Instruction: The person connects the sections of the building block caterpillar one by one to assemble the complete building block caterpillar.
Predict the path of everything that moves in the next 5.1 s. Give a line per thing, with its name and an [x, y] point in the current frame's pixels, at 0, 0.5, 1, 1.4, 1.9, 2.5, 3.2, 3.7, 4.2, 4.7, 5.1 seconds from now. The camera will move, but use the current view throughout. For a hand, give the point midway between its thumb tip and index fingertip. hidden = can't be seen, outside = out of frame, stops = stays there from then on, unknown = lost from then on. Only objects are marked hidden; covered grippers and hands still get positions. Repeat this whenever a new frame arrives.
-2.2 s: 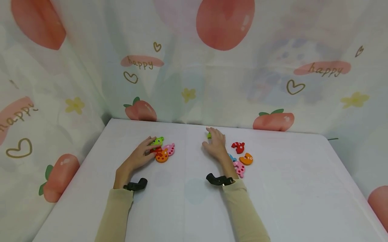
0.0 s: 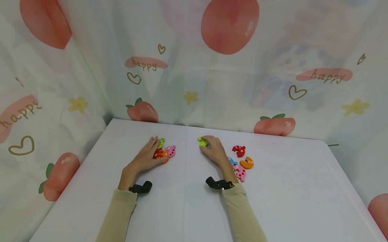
lime green caterpillar body block: [202, 143] [199, 141] [187, 144] [180, 145] [176, 145] stops
right hand: [208, 142] [204, 142] [193, 144] [186, 144] [182, 145] [181, 146] [183, 145] [186, 143] [195, 150] [248, 150] [248, 152]

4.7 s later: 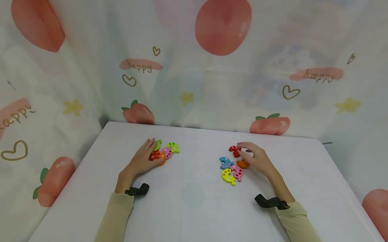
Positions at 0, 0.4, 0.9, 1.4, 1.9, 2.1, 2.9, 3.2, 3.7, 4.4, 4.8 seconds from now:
blue caterpillar block: [226, 163] [226, 163] [224, 162] [223, 160] [222, 162] [222, 162] [222, 162] [222, 161] [209, 160] [178, 152] [179, 151]
right hand: [244, 150] [245, 151] [232, 165] [228, 162] [228, 163] [228, 163] [227, 162] [227, 161] [214, 157] [184, 150] [185, 150]

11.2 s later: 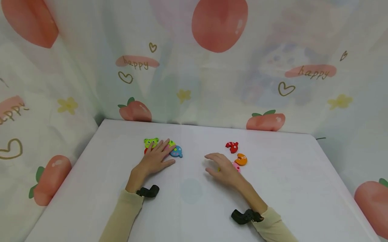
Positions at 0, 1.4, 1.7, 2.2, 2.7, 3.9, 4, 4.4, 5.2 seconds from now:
yellow caterpillar block: [219, 169] [223, 171] [222, 171] [220, 168] [216, 163] [211, 164] [211, 164] [210, 163] [183, 157]
right hand: [212, 162] [230, 172] [229, 172] [227, 167] [227, 162] [217, 166] [217, 165] [215, 164] [191, 158]

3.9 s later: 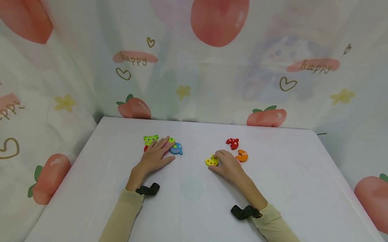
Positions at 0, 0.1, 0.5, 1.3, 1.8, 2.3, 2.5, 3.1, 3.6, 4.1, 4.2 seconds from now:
yellow caterpillar block: [212, 161] [212, 161] [210, 161] [183, 154] stops
right hand: [218, 163] [217, 163] [215, 161] [191, 156] [188, 155] [188, 156] [188, 156] [190, 150] [202, 144] [216, 141] [222, 141]

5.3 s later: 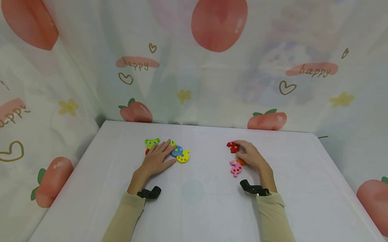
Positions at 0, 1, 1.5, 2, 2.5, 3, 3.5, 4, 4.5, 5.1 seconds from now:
red caterpillar block: [233, 147] [217, 146] [202, 150] [204, 150] [203, 151] [193, 148] [189, 150] stops
right hand: [242, 147] [227, 145] [212, 148] [215, 147] [214, 146] [202, 142] [197, 143] [195, 145] [195, 143] [234, 160]

